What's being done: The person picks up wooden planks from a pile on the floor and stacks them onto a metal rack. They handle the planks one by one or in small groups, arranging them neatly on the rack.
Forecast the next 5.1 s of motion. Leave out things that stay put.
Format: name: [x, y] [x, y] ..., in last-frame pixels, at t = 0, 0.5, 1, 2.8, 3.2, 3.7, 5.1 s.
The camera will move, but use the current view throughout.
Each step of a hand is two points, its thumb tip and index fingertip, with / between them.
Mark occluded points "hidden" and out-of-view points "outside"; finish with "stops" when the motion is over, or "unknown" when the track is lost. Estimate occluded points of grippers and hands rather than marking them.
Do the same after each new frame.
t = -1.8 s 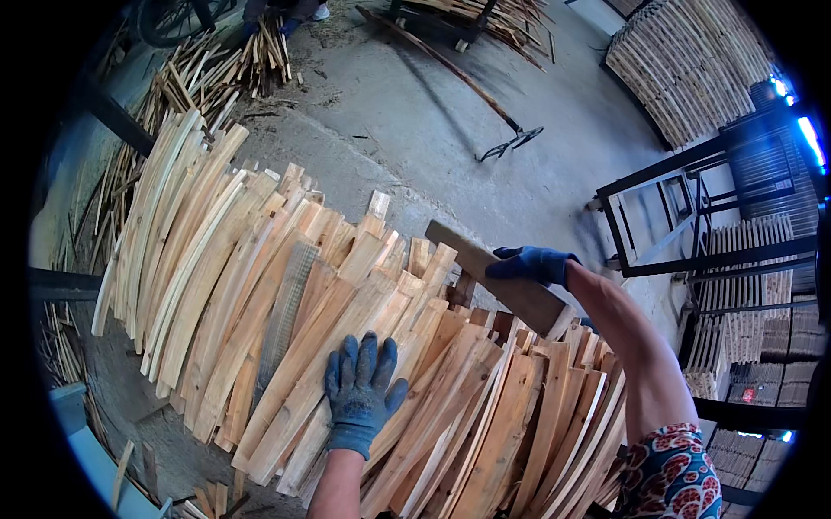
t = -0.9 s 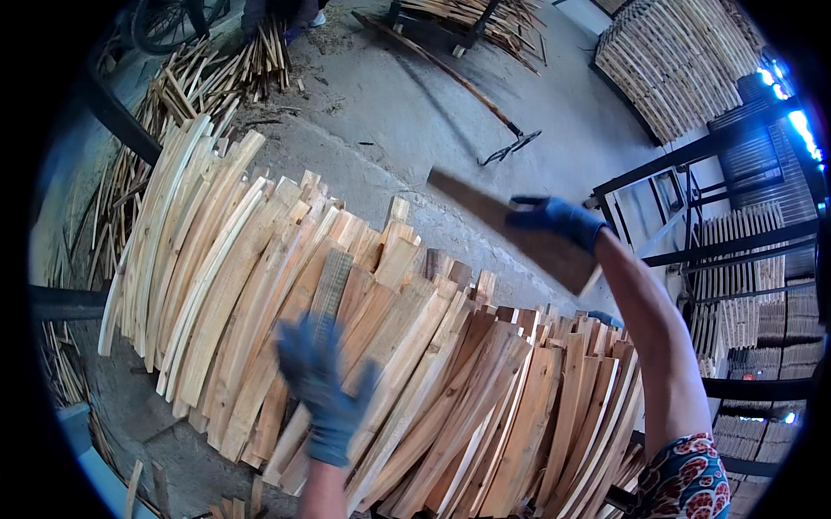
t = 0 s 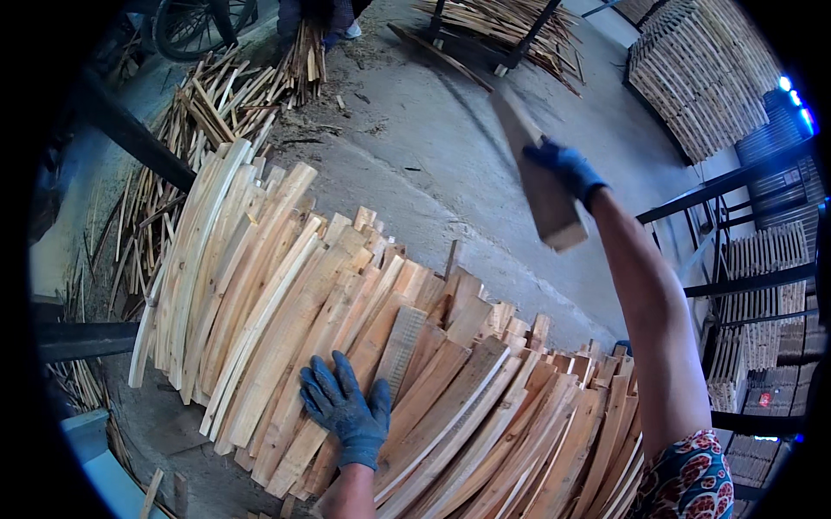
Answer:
thick wooden block: [538, 171] [495, 185] [445, 204] [522, 376] [397, 438] [448, 430] [421, 451]
left hand: [378, 381]/[335, 354] [382, 385]/[337, 357] [397, 380]/[352, 350] [298, 438]/[277, 409] outside [255, 450]/[224, 438] outside/[274, 512]
right hand: [526, 153]/[527, 154] [494, 165]/[493, 161] [440, 188]/[447, 172] [513, 417]/[540, 374] [426, 470]/[437, 443] [472, 473]/[479, 456] [446, 491]/[453, 450]

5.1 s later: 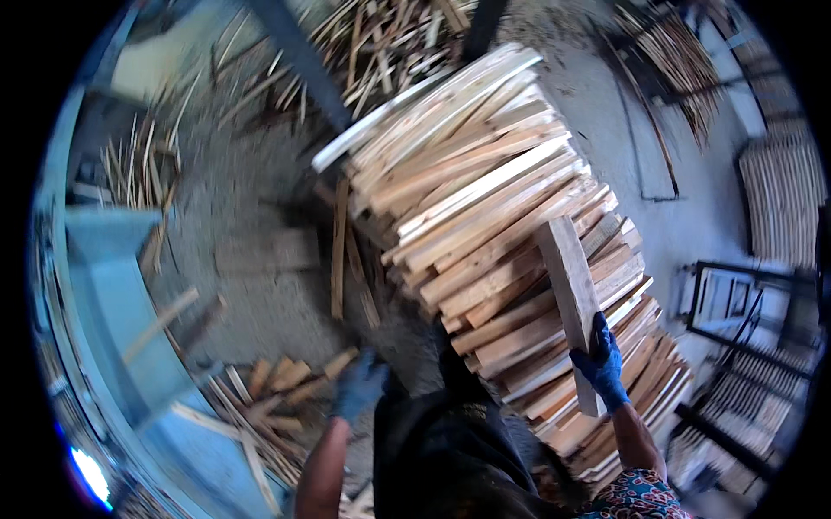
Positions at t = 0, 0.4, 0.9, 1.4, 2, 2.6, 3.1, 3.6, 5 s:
thick wooden block: [576, 311] [423, 361] [413, 365] [342, 356] [314, 311] [313, 273] [308, 232] [333, 217] [303, 212]
left hand: [385, 367]/[377, 354] [381, 450]/[382, 445] [430, 476]/[437, 468] [434, 469]/[438, 460] [441, 471]/[447, 462] [441, 460]/[447, 454] [439, 460]/[446, 454] [447, 459]/[453, 452] [427, 459]/[430, 452]
right hand: [577, 352]/[602, 314] [461, 379]/[430, 357] [411, 377]/[428, 367] [365, 355]/[339, 352] [335, 316]/[308, 303] [339, 274]/[309, 272] [322, 233]/[298, 217] [348, 221]/[328, 208] [330, 201]/[297, 204]

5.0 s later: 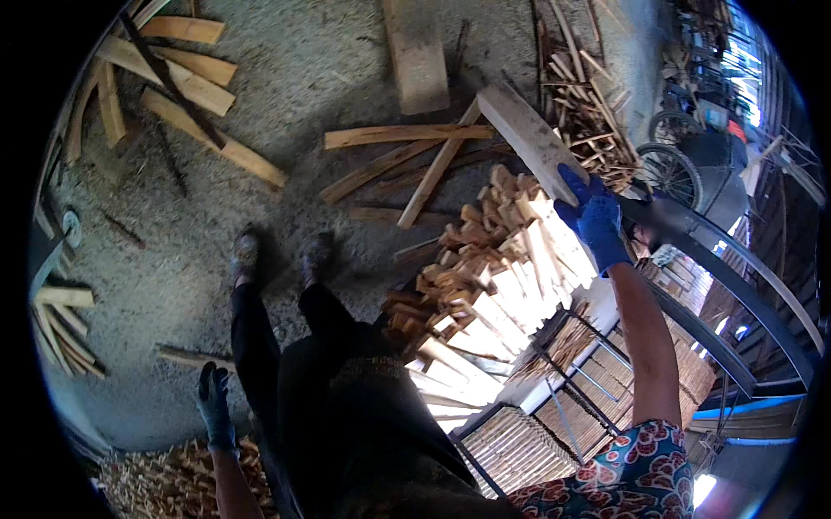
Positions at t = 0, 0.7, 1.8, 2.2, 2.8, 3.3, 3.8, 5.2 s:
thick wooden block: [545, 158] [446, 291] [309, 504] [228, 495] [126, 434] [186, 453] [146, 459] hidden
left hand: [212, 373]/[211, 361] [188, 371]/[189, 356] [207, 306]/[205, 285] [296, 297]/[286, 286] [329, 394]/[321, 381] [252, 459]/[247, 448] [248, 502]/[243, 494] outside
right hand: [562, 202]/[565, 167] [421, 294]/[424, 287] [320, 518]/[304, 493] [233, 514]/[212, 486] [126, 451]/[127, 424] [179, 460]/[187, 451] [139, 469]/[143, 452] [116, 489]/[119, 480]

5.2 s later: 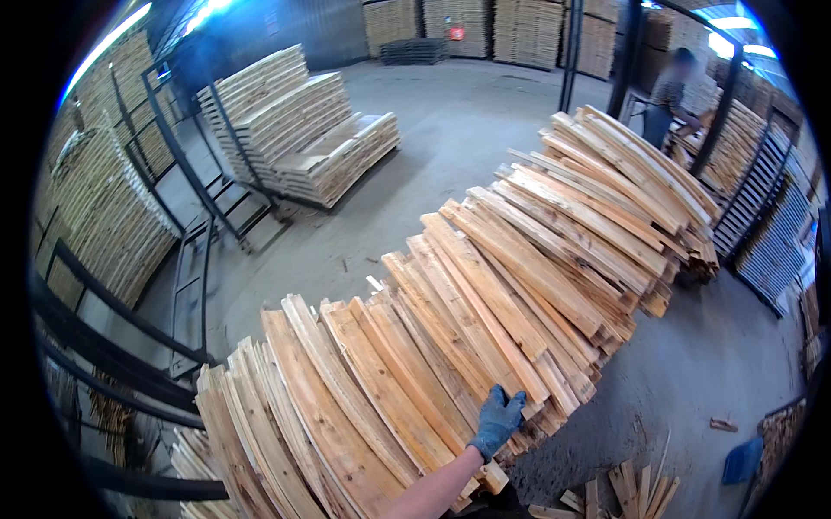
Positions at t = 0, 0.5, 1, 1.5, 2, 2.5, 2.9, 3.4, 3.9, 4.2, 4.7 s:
thick wooden block: hidden [713, 363] [376, 186] [379, 283] [342, 216] [352, 233] [396, 269] [333, 218] [338, 276] [298, 225] [303, 266]
left hand: [522, 394]/[512, 399] [464, 393]/[450, 373] [358, 376]/[346, 352] [362, 376]/[346, 352] [366, 385]/[350, 358] [370, 388]/[356, 371] [369, 385]/[351, 357] [367, 389]/[350, 357] [364, 382]/[349, 356] unknown
right hand: [616, 492]/[600, 487] [709, 422]/[697, 417] [402, 196]/[404, 170] [374, 277]/[367, 269] [334, 222]/[340, 215] [348, 227]/[347, 222] [389, 268]/[393, 269] [329, 216]/[330, 218] [340, 267]/[338, 264] [298, 218]/[297, 220] [310, 257]/[310, 252]

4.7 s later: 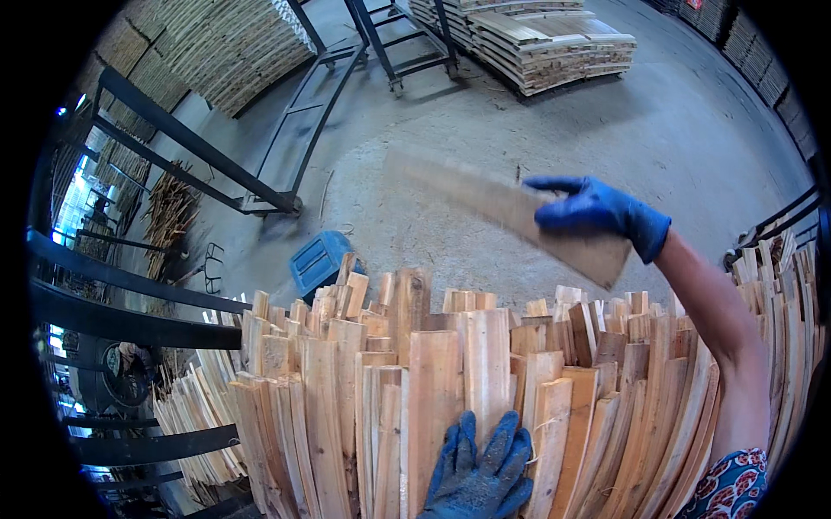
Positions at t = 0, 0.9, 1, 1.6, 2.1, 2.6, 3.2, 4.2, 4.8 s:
thick wooden block: [513, 211] [485, 203] [484, 153] [457, 229] [431, 279] [471, 154] [477, 218] [439, 158] [323, 266]
right hand: [544, 216]/[530, 187] [534, 233]/[526, 188] [513, 168]/[506, 139] [475, 236]/[472, 208] [442, 281]/[432, 262] [467, 155]/[466, 150] [472, 209]/[469, 190] [455, 158]/[449, 152] [328, 284]/[317, 235]

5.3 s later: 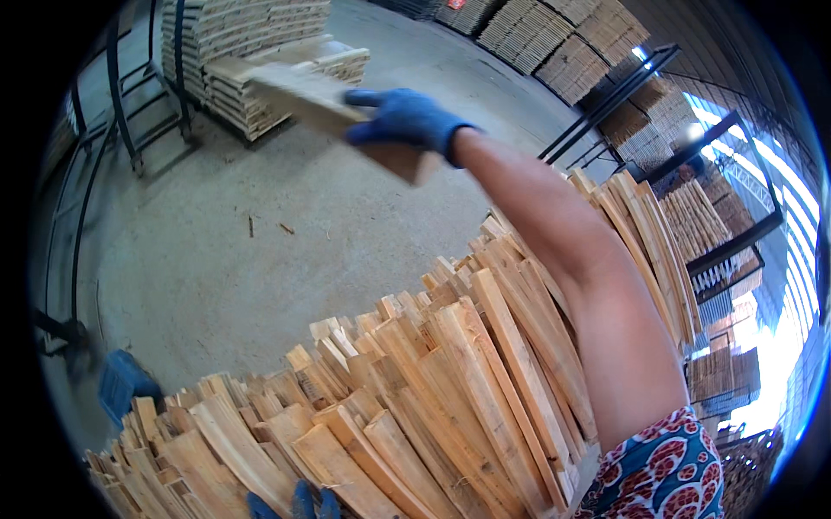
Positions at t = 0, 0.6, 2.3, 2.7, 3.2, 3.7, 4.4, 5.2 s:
thick wooden block: [344, 121] [491, 205] outside outside stops
left hand: outside/[331, 497] outside/[332, 506] outside outside outside outside outside unknown
right hand: [351, 142]/[352, 98] [507, 220]/[506, 198] outside outside outside outside unknown

